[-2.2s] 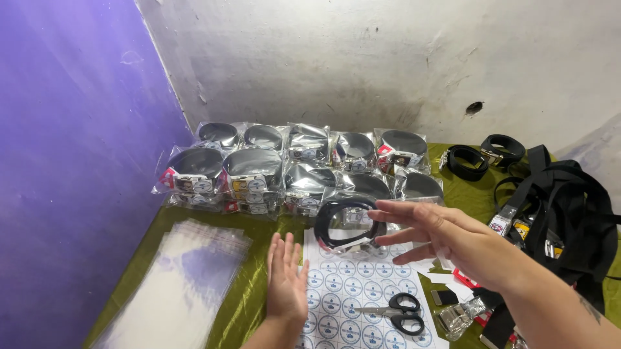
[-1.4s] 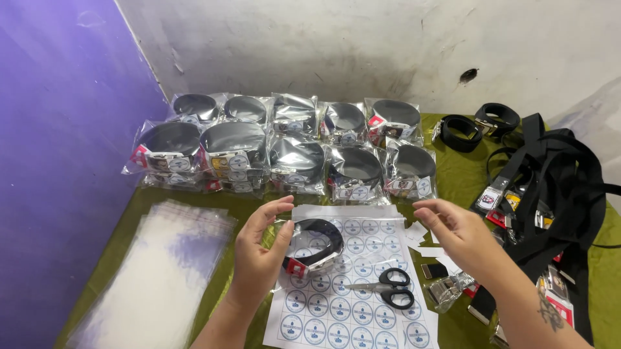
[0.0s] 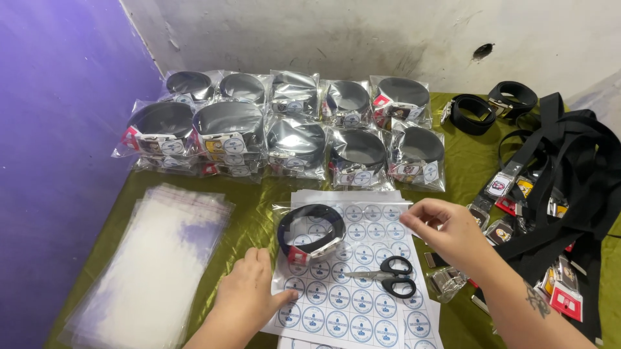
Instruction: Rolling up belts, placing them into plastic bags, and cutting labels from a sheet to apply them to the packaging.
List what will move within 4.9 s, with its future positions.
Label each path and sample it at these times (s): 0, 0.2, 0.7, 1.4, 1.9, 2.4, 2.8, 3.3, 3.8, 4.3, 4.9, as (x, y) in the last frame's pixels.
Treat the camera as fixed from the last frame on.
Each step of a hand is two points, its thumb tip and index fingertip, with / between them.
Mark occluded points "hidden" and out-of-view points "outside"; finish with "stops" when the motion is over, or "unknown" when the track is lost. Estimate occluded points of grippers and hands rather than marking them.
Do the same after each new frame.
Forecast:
black-handled scissors: (386, 276) (386, 276) (385, 275) (402, 242) (419, 222) (437, 190) (453, 185) (442, 205) (378, 252) (385, 253) (383, 255)
sheet of round blue labels: (340, 281) (340, 281) (340, 281) (352, 268) (334, 216) (365, 217) (363, 210) (290, 130) (241, 109) (257, 127) (267, 130)
left hand: (296, 296)/(262, 264) (285, 298)/(259, 277) (291, 300)/(265, 274) (310, 300)/(320, 287) (295, 288)/(291, 289) (297, 225)/(288, 205) (320, 210)/(335, 199) (264, 174)/(278, 157) (224, 169)/(233, 148) (238, 186)/(250, 175) (244, 188)/(258, 179)
right hand: (401, 221)/(403, 227) (422, 209)/(432, 193) (399, 292)/(398, 272) (418, 262)/(406, 238) (404, 239)/(399, 227) (410, 208)/(419, 183) (422, 199)/(438, 178) (414, 227)/(421, 199) (378, 273)/(361, 264) (386, 269)/(359, 258) (379, 272)/(360, 263)

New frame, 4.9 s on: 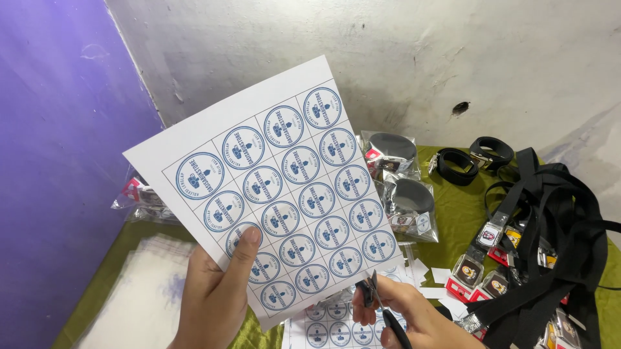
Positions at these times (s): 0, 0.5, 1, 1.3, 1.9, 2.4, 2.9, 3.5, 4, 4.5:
black-handled scissors: (379, 305) (378, 305) (376, 301) (375, 300) (371, 295) (368, 291) (367, 291) (369, 300) stops
sheet of round blue labels: (275, 194) (279, 196) (274, 196) (272, 195) (271, 192) (269, 194) (268, 194) (287, 207) (287, 207) (300, 215)
left hand: (248, 239)/(260, 230) (252, 242)/(262, 233) (248, 242)/(256, 231) (246, 239)/(254, 225) (243, 237)/(255, 226) (262, 255)/(241, 232) (252, 242)/(239, 228) (264, 250)/(264, 240) (264, 249)/(262, 240) (276, 256)/(273, 241)
right hand: (376, 324)/(358, 313) (377, 324)/(357, 312) (373, 322)/(361, 312) (369, 322)/(362, 316) (367, 318)/(365, 316) (366, 318)/(367, 313) (361, 321)/(368, 315) (365, 323)/(364, 316) stops

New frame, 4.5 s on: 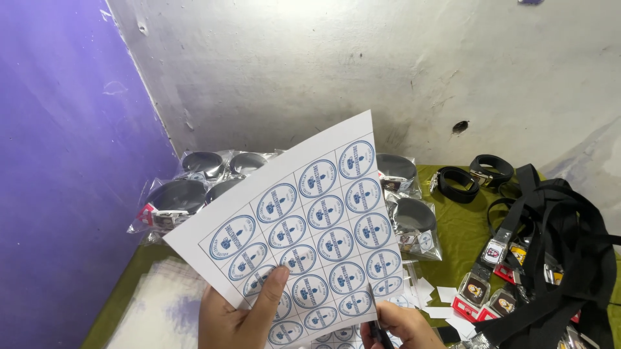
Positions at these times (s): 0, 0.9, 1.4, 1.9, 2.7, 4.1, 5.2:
black-handled scissors: (376, 320) (379, 325) (380, 328) (384, 334) hidden hidden hidden
sheet of round blue labels: (303, 238) (310, 243) (316, 246) (320, 250) (326, 259) (331, 259) (341, 265)
left hand: (280, 279)/(277, 264) (283, 284)/(283, 275) (287, 285)/(286, 271) (310, 306)/(290, 270) (314, 308)/(299, 276) (316, 312)/(305, 277) (327, 323)/(311, 281)
right hand: (373, 345)/(359, 325) (370, 341)/(365, 322) (370, 345)/(367, 328) (371, 343)/(366, 321) (373, 339)/(368, 318) (375, 339)/(371, 321) (377, 330)/(373, 309)

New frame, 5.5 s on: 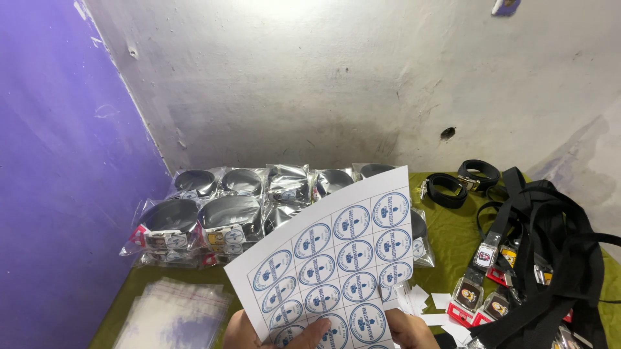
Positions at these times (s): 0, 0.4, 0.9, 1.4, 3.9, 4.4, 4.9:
sheet of round blue labels: (333, 274) (335, 275) (339, 276) (343, 280) hidden hidden (350, 285)
left hand: (321, 332)/(301, 289) (323, 333)/(302, 287) (328, 335)/(307, 278) (334, 340)/(309, 280) unknown

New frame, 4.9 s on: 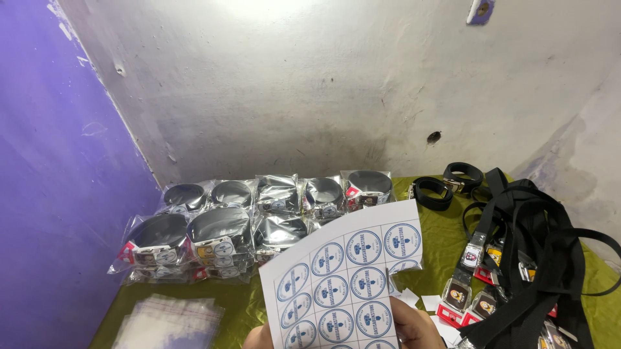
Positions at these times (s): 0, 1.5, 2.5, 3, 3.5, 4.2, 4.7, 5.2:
sheet of round blue labels: (340, 292) outside outside outside outside outside outside outside
left hand: (309, 330)/(295, 297) outside/(331, 322) outside/(339, 326) outside/(347, 329) outside/(349, 324) outside/(344, 320) outside/(351, 324) outside/(354, 325)
right hand: (376, 332)/(368, 299) outside outside outside outside outside outside outside

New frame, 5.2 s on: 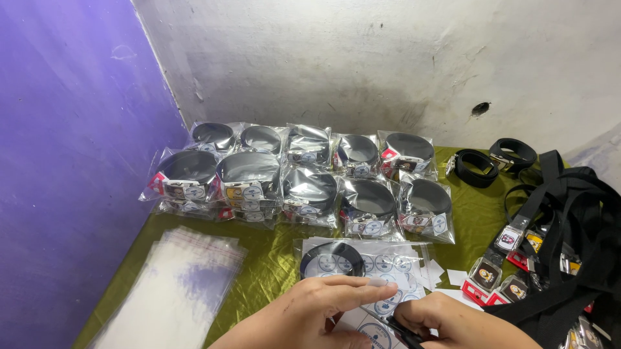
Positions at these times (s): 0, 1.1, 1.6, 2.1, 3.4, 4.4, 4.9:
black-handled scissors: (396, 327) (467, 260) (484, 288) (515, 341) (418, 255) (398, 312) (392, 317)
cut strip of round blue labels: hidden (386, 313) (362, 275) (352, 270) (353, 282) (344, 283) (350, 292)
left hand: (361, 346)/(394, 291) (341, 325)/(353, 291) (342, 280)/(352, 255) (342, 278)/(323, 206) (341, 294)/(373, 270) (342, 295)/(364, 258) (351, 301)/(372, 267)
right hand: (407, 348)/(427, 342) (463, 273)/(473, 279) unknown

